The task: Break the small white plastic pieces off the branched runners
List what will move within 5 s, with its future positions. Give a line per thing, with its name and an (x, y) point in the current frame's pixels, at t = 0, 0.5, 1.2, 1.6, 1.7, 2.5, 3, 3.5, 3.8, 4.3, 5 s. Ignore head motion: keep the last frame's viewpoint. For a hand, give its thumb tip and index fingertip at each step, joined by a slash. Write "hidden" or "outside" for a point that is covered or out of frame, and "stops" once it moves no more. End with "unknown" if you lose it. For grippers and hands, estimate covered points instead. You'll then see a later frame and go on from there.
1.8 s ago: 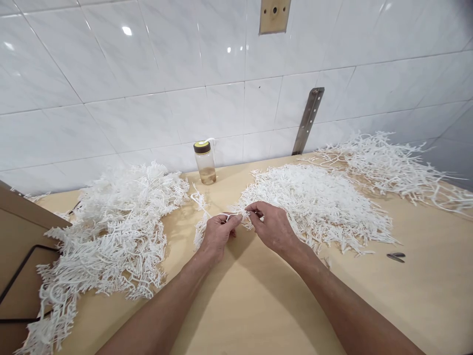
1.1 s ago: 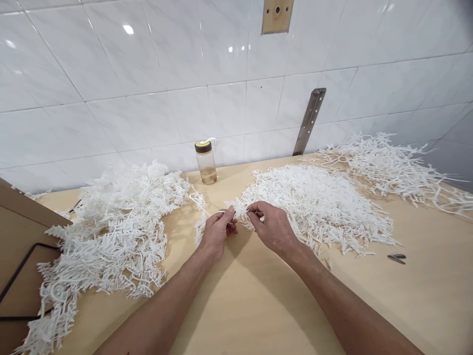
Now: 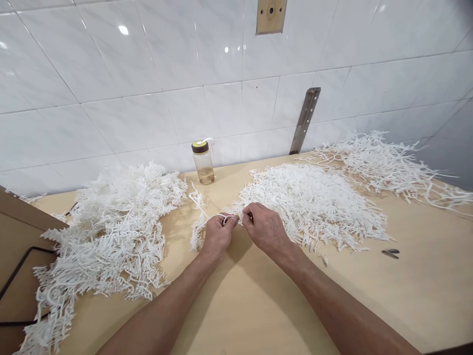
right hand: (248, 215)/(245, 218) (252, 207)/(250, 206) (245, 213)/(242, 215) stops

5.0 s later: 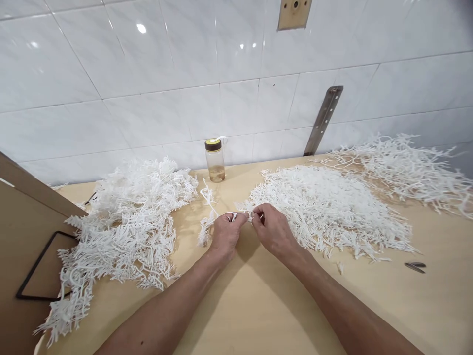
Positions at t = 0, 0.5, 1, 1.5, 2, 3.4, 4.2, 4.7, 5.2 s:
left hand: (249, 215)/(237, 225) (247, 209)/(236, 223) (251, 212)/(247, 222) (250, 213)/(246, 224) (250, 213)/(246, 224) (248, 216)/(248, 226) (251, 220)/(252, 224) (248, 217)/(245, 230) (248, 211)/(241, 226)
right hand: (255, 215)/(254, 218) (277, 202)/(277, 202) (255, 204)/(254, 219) (250, 218)/(255, 221) (252, 216)/(255, 221) (252, 212)/(254, 225) (250, 219)/(255, 226) (252, 224)/(254, 230) (261, 213)/(262, 215)

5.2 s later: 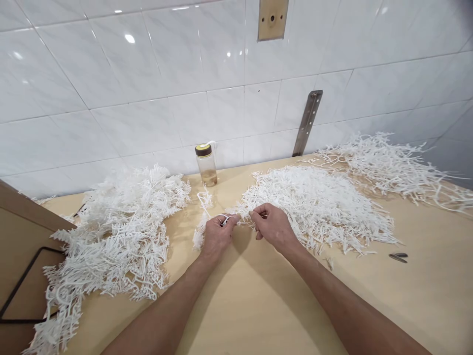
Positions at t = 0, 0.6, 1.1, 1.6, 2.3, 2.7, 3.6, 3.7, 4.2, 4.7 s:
left hand: (239, 214)/(233, 229) (239, 216)/(235, 230) (241, 216)/(237, 231) (238, 217)/(237, 226) (239, 211)/(234, 224) (240, 214)/(233, 230) (242, 215)/(232, 235) (242, 216)/(232, 235) (242, 216)/(234, 233) (246, 222)/(239, 235)
right hand: (252, 215)/(254, 216) (237, 218)/(243, 232) (241, 225)/(245, 230) (243, 226)/(247, 232) (245, 217)/(247, 220) (235, 222)/(240, 235) (240, 228)/(246, 227) (242, 226)/(246, 225) (247, 227)/(247, 223) (262, 197)/(260, 205)

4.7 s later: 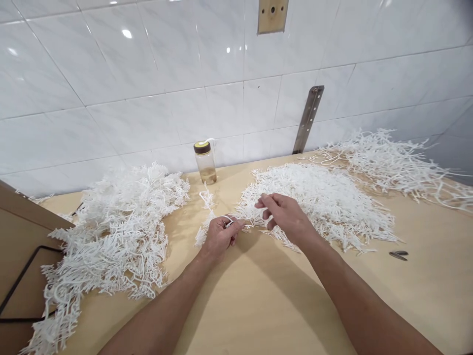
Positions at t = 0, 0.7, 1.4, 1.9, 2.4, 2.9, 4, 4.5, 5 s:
left hand: (245, 221)/(238, 234) (244, 221)/(239, 223) (245, 222)/(243, 226) (240, 216)/(239, 219) (241, 221)/(243, 222) (241, 220)/(243, 220) (237, 223)/(242, 223) (241, 231)/(245, 233) (241, 225)/(244, 228)
right hand: (262, 196)/(259, 204) (250, 223)/(247, 221) (247, 218)/(248, 223) (244, 219)/(246, 224) (245, 218)/(246, 226) (247, 220)/(244, 223) (249, 221)/(245, 224) (258, 214)/(255, 217) (243, 216)/(246, 219)

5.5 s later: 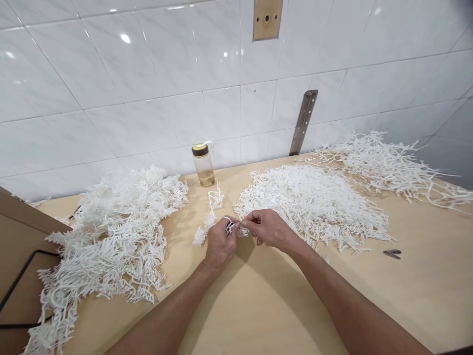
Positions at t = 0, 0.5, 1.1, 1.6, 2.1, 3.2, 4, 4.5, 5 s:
branched white plastic runner: (217, 217) (216, 215) (211, 213) stops
left hand: (238, 224)/(240, 225) (231, 226)/(236, 229) (233, 217)/(235, 225) (236, 217)/(236, 224) (234, 212)/(233, 221) (239, 217)/(235, 224) (232, 217)/(226, 227) (237, 216)/(233, 225) (238, 217)/(235, 226)
right hand: (245, 223)/(244, 230) (244, 224)/(242, 229) (253, 207)/(251, 206) (242, 221)/(242, 226) (239, 215)/(243, 224) (240, 222)/(241, 226) (235, 226)/(234, 232) (255, 209)/(253, 205) (242, 223)/(243, 229)

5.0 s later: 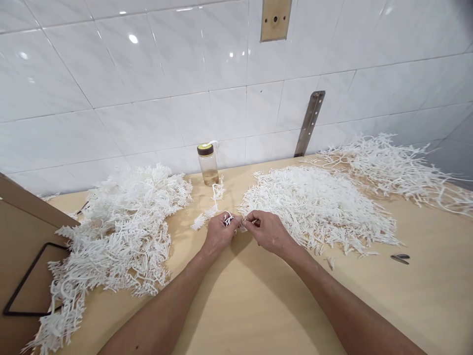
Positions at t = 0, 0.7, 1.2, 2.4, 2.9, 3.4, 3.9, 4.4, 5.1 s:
left hand: (242, 216)/(239, 225) (234, 213)/(232, 222) (237, 215)/(236, 223) (237, 215)/(237, 221) (237, 215)/(237, 222) (234, 214)/(233, 221) (235, 210)/(235, 220) (236, 211)/(235, 220) (231, 209)/(230, 218)
right hand: (246, 222)/(247, 229) (240, 224)/(242, 230) (252, 213)/(251, 212) (244, 226)/(244, 230) (244, 225)/(243, 227) (241, 226)/(240, 232) (254, 211)/(255, 210) (242, 223)/(240, 227) (236, 235)/(237, 241)

